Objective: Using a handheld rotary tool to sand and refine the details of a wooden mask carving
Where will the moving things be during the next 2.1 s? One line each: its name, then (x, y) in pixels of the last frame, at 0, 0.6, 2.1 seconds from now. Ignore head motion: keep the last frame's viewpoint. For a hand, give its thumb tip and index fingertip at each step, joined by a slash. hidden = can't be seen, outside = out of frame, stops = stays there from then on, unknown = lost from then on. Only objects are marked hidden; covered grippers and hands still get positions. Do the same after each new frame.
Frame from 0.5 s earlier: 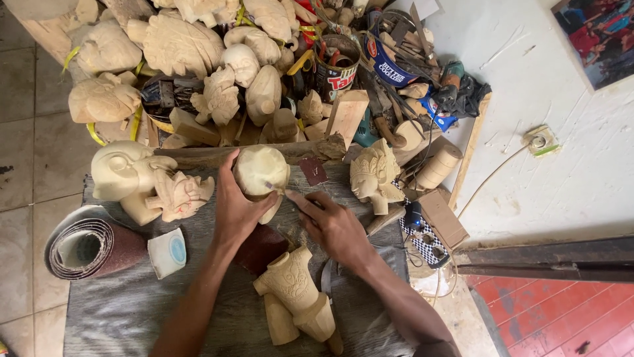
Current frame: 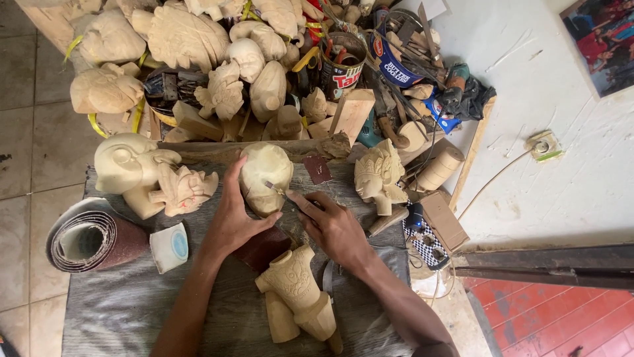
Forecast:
wooden-handled carving knife: (294, 197) (297, 195) (343, 254)
left hand: (281, 219)/(245, 157) (291, 212)/(245, 161) (280, 191)/(256, 142)
right hand: (301, 218)/(288, 195) (304, 214)/(292, 189) (313, 196)/(311, 169)

